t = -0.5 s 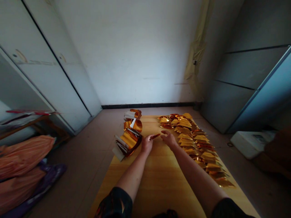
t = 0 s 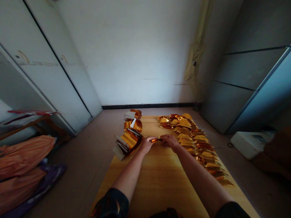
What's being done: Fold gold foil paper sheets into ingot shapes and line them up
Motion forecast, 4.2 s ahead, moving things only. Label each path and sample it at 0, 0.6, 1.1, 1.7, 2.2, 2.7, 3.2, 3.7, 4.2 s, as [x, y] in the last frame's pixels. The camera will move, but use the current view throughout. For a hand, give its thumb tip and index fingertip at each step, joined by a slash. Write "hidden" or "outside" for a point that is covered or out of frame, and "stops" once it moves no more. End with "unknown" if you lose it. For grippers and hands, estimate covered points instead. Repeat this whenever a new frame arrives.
folded gold foil ingot: [156, 140] [156, 140] [157, 141] [159, 140] [158, 140] [159, 140] [159, 135] [166, 132] [166, 129]
left hand: [154, 141]/[157, 137] [154, 142]/[157, 139] [156, 139]/[156, 141] [156, 139]/[157, 137] [156, 139]/[156, 138] [155, 140]/[155, 138] [153, 136]/[154, 135] [159, 133]/[161, 131] [160, 130]/[162, 129]
right hand: [162, 139]/[159, 138] [161, 141]/[161, 142] [161, 142]/[161, 144] [164, 139]/[162, 139] [164, 140]/[162, 140] [165, 138]/[163, 138] [167, 144]/[165, 137] [165, 160]/[161, 159] [165, 161]/[161, 161]

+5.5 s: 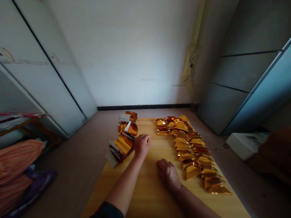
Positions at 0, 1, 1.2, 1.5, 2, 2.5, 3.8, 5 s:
gold foil sheet with white back: hidden hidden hidden hidden [120, 145] [148, 142] [153, 166] [149, 159]
left hand: [148, 140]/[151, 137] [126, 150]/[128, 152] [126, 149]/[129, 151] [126, 146]/[127, 147] [128, 145]/[131, 144] [145, 150]/[144, 144] [142, 174]/[149, 169] [141, 161]/[141, 161]
right hand: [160, 166]/[156, 166] [160, 165]/[157, 166] [159, 165]/[157, 165] [160, 165]/[157, 166] [159, 165]/[157, 166] [156, 157]/[156, 147] [156, 151]/[153, 151] [154, 153]/[154, 152]

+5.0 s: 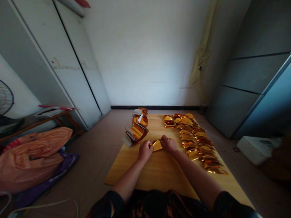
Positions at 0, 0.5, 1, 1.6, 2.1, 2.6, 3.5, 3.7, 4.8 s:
left hand: [150, 146]/[151, 146] [147, 147]/[150, 141] [148, 146]/[150, 140] [152, 147]/[155, 147] [149, 147]/[154, 145] [152, 146]/[155, 148] [152, 148]/[155, 149] [154, 146]/[157, 148] [154, 145]/[158, 143]

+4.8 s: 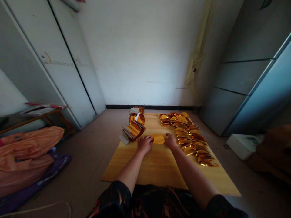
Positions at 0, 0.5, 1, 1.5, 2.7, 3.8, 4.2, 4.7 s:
left hand: [151, 142]/[154, 140] [153, 141]/[154, 140] [150, 142]/[154, 140] [152, 142]/[154, 138] [152, 137]/[150, 140] [150, 137]/[151, 135] [151, 138]/[152, 139] [153, 141]/[152, 140]

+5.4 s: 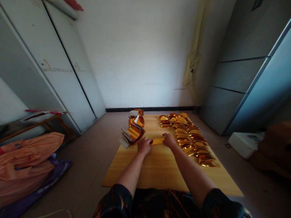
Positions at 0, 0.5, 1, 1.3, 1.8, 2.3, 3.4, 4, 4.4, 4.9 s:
right hand: [165, 141]/[163, 137] [165, 140]/[162, 140] [164, 143]/[163, 144] [164, 142]/[163, 143] [163, 140]/[161, 141] [164, 140]/[163, 139] [162, 140]/[162, 139] [164, 142]/[163, 139] stops

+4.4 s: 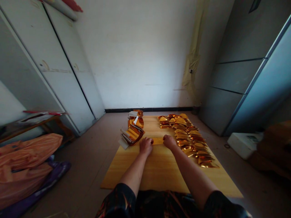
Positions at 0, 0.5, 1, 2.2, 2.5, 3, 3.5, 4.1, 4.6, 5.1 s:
gold foil sheet with white back: [157, 141] [158, 141] [158, 141] [158, 143] [158, 145] [159, 146] stops
left hand: [150, 143]/[153, 142] [152, 145]/[154, 145] [154, 144]/[154, 146] [153, 146]/[155, 146] [153, 150]/[156, 148] [155, 146]/[155, 148] [154, 146]/[155, 148] [154, 147]/[157, 141] [155, 146]/[155, 149] [155, 146]/[156, 149]

